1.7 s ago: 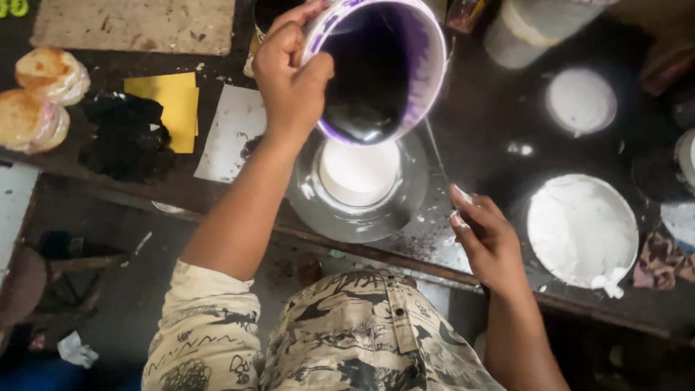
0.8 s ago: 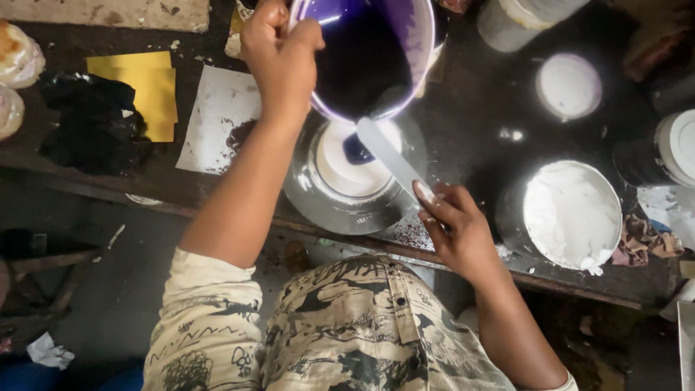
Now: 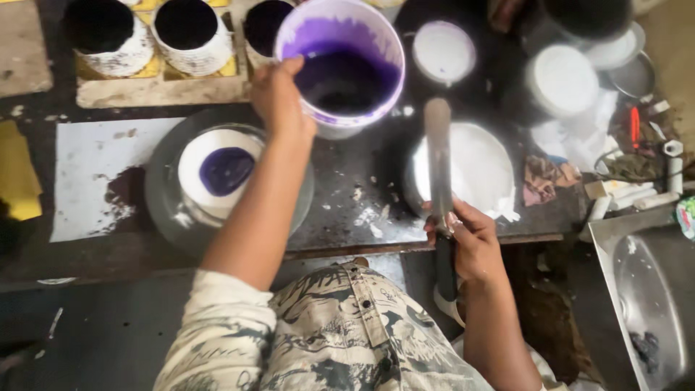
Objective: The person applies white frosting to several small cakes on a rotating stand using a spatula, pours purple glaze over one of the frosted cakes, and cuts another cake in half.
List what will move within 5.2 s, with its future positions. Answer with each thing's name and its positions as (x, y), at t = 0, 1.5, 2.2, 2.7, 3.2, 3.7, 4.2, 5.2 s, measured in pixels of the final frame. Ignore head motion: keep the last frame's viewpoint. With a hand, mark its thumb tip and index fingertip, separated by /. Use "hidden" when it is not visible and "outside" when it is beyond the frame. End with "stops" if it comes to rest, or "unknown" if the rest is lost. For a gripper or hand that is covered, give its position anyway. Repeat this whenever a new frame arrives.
purple glaze bucket: (340, 65) (418, 88) stops
black-handled icing spatula: (441, 195) (346, 179) (335, 184) (327, 185) (360, 167) (345, 182) (363, 162) (339, 183)
round metal turntable: (228, 187) (267, 165) (268, 161) (267, 161) (263, 160) (272, 163) (280, 162) (270, 162)
left hand: (295, 62)/(285, 66) (236, 229)/(241, 225) (246, 229)/(256, 226) (238, 226)/(266, 222) (219, 217)/(232, 209) (212, 187)/(207, 182) (226, 170)/(213, 170) (239, 217)/(234, 205)
right hand: (447, 220)/(439, 194) (370, 205)/(366, 190) (357, 208)/(351, 191) (350, 206)/(343, 188) (374, 192)/(365, 177) (370, 199)/(358, 179) (378, 190)/(372, 173) (364, 212)/(355, 188)

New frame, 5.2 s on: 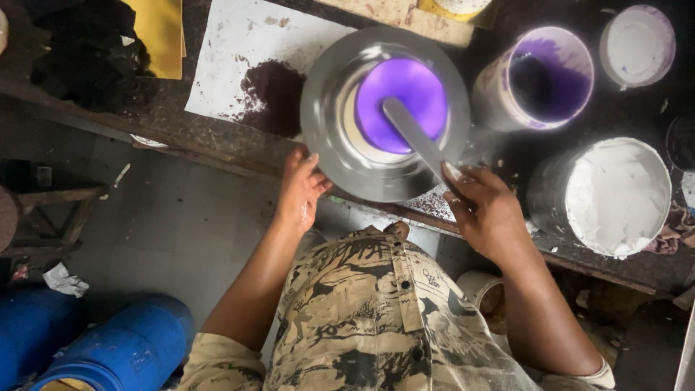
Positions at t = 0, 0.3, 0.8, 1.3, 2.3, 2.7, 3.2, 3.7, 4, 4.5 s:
black-handled icing spatula: (434, 160) (435, 159) (433, 166) (530, 131) (566, 263) outside (657, 248) (627, 287) (668, 221) (679, 201)
round metal turntable: (386, 114) (387, 114) (389, 113) (391, 124) (475, 152) outside stops
left hand: (314, 157)/(308, 143) (338, 179)/(335, 174) (303, 161)/(310, 153) (295, 156)/(320, 154) (327, 154)/(332, 147) (396, 184)/(376, 156) (550, 324)/(570, 314) (564, 303)/(578, 292) (559, 300)/(567, 291) (552, 295)/(563, 283)
right hand: (448, 199)/(449, 171) (449, 199)/(449, 171) (445, 202)/(445, 175) (513, 160)/(522, 140) (533, 266)/(534, 244) (693, 311)/outside (603, 260)/(624, 247) (567, 289)/(580, 265) (603, 238)/(607, 226) (632, 212)/(643, 197)

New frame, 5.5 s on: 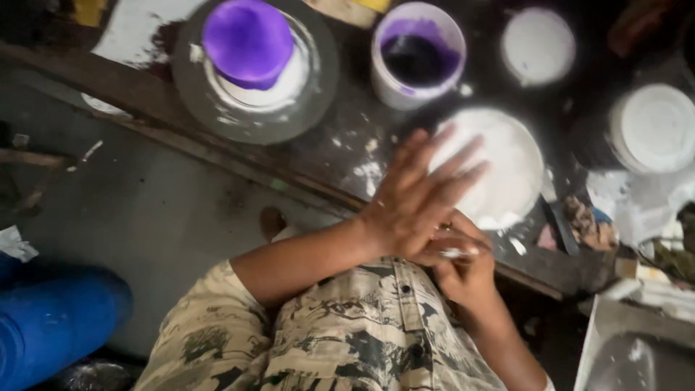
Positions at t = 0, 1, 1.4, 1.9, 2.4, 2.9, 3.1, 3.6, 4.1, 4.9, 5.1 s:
round metal turntable: (255, 63) (331, 99) (335, 89) (338, 91) (338, 86) (339, 85) (335, 84) (334, 82) (335, 82) stops
white triangular scraper: hidden (394, 94) (389, 108) (390, 114) (385, 114) (382, 112) (377, 109) (380, 106) (382, 107) (382, 105) (386, 101)
left hand: (467, 249)/(475, 171) (270, 61)/(276, 58) (300, 179)/(303, 175) (245, 126)/(255, 126) (311, 177)/(316, 173) (279, 151)/(281, 150) (306, 165)/(308, 163) (312, 163)/(313, 158) (295, 147)/(299, 141) (301, 154)/(303, 153) (292, 157)/(298, 151)
right hand: (437, 245)/(433, 229) (409, 120)/(408, 112) (395, 136)/(395, 127) (386, 145)/(390, 128) (382, 148)/(386, 130) (382, 144)/(388, 129) (379, 144)/(386, 129) (379, 140)/(387, 124) (380, 141)/(385, 130) (383, 140)/(386, 126) (385, 137)/(389, 126)

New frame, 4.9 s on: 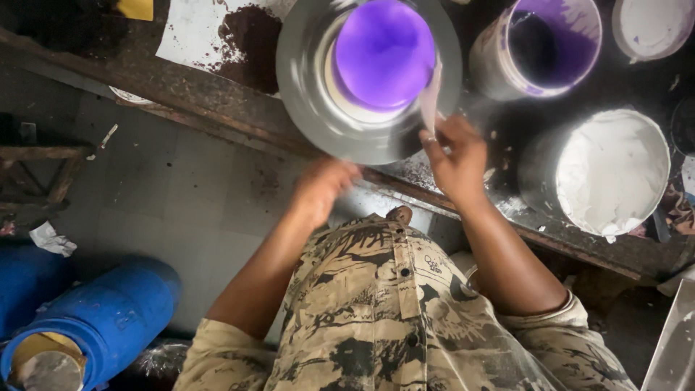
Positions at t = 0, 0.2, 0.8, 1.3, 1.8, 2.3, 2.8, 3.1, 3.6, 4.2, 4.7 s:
white triangular scraper: (431, 99) (437, 94) (431, 94) (432, 96) (434, 98) (427, 102) (432, 103) (440, 102) (451, 106) (472, 148) (480, 153)
left hand: (330, 153)/(330, 150) (320, 156)/(324, 148) (346, 162)/(344, 150) (319, 149)/(318, 149) (334, 157)/(336, 158) (334, 169)/(340, 165) (347, 173)/(347, 169) (326, 155)/(327, 154) (364, 193)/(364, 167) (298, 143)/(300, 133) (337, 181)/(339, 178)
right hand: (426, 134)/(427, 118) (428, 131)/(431, 118) (424, 133)/(425, 120) (419, 137)/(421, 124) (418, 138)/(420, 123) (418, 141)/(420, 128) (420, 139)/(422, 124) (420, 141)/(422, 124) (425, 142)/(426, 127) (460, 174)/(454, 172) (448, 181)/(446, 169)

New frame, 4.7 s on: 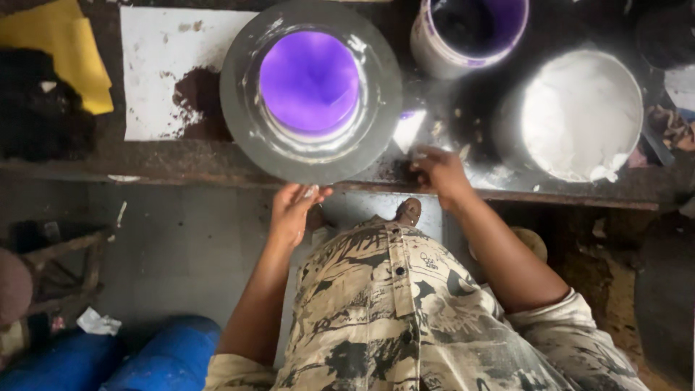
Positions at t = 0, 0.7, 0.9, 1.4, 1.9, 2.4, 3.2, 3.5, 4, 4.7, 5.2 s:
black-handled icing spatula: (656, 147) (656, 147) (571, 101) hidden hidden hidden (363, 148) (358, 169) (272, 174) (37, 122) (132, 91)
round metal turntable: (311, 92) (333, 86) stops
small frosted cake with purple glaze: (309, 84) (309, 84) (309, 84) (309, 84) (309, 84) (309, 84) (309, 84) (309, 84) (210, 112) (49, 46) outside
square gold cake board: (60, 46) hidden hidden hidden (33, 32) (24, 5) (159, 145) (262, 136) (235, 127) (129, 78) outside
left hand: (314, 191)/(315, 188) (415, 188)/(427, 162) (414, 170)/(418, 143) (161, 142)/(144, 131) (117, 75)/(79, 47) (33, 45)/(7, 14) (146, 170)/(120, 137) (237, 133)/(229, 120) (193, 111)/(213, 105) (73, 63)/(106, 61) outside
right hand: (420, 163)/(416, 153) (605, 150)/(620, 130) (573, 130)/(580, 135) (535, 153)/(537, 144) (498, 192)/(505, 180) (495, 177)/(506, 160) (388, 169)/(395, 149) (378, 170)/(380, 142) (323, 192)/(315, 163) (198, 162)/(195, 126) (305, 181)/(301, 147)

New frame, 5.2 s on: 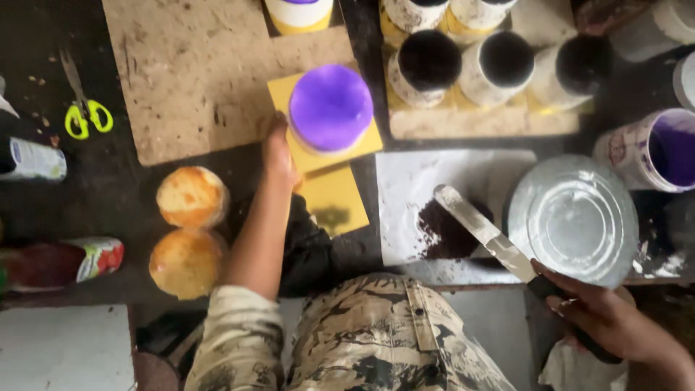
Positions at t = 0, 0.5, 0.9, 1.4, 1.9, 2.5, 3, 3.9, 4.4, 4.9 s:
black-handled icing spatula: (516, 263) (505, 243) (454, 230) (644, 272) (583, 256) (591, 296) (678, 320) (440, 225) (307, 230) (325, 249)
round metal turntable: (572, 223) (572, 223) (572, 223) (556, 227) (537, 210) (597, 216) stops
small frosted cake with purple glaze: (329, 111) (343, 79) stops
square gold cake board: (325, 119) (354, 105) stops
black cloth: (306, 248) (306, 248) (306, 248) (306, 248) (306, 248) (306, 248) (306, 248) (324, 197) (262, 174) (205, 153)
small layered sponge cake: (188, 263) (188, 263) (188, 263) (188, 263) (188, 263) (188, 263) (188, 263) (188, 263) (188, 263) (234, 235)
left hand: (281, 116)/(296, 108) (258, 84)/(241, 80) (433, 209)/(395, 147) (510, 167)/(497, 163) (482, 297)/(471, 279) (486, 277)/(488, 266) (495, 238)/(497, 240) (319, 182)/(302, 171) unknown
right hand: (548, 309)/(532, 268) (528, 288)/(518, 269) (482, 274)/(468, 258) (636, 304)/(651, 276) (596, 291)/(594, 264) (606, 326)/(585, 301) (677, 347)/(664, 331) (450, 247)/(442, 235) (338, 245)/(327, 237) (331, 251)/(346, 261)

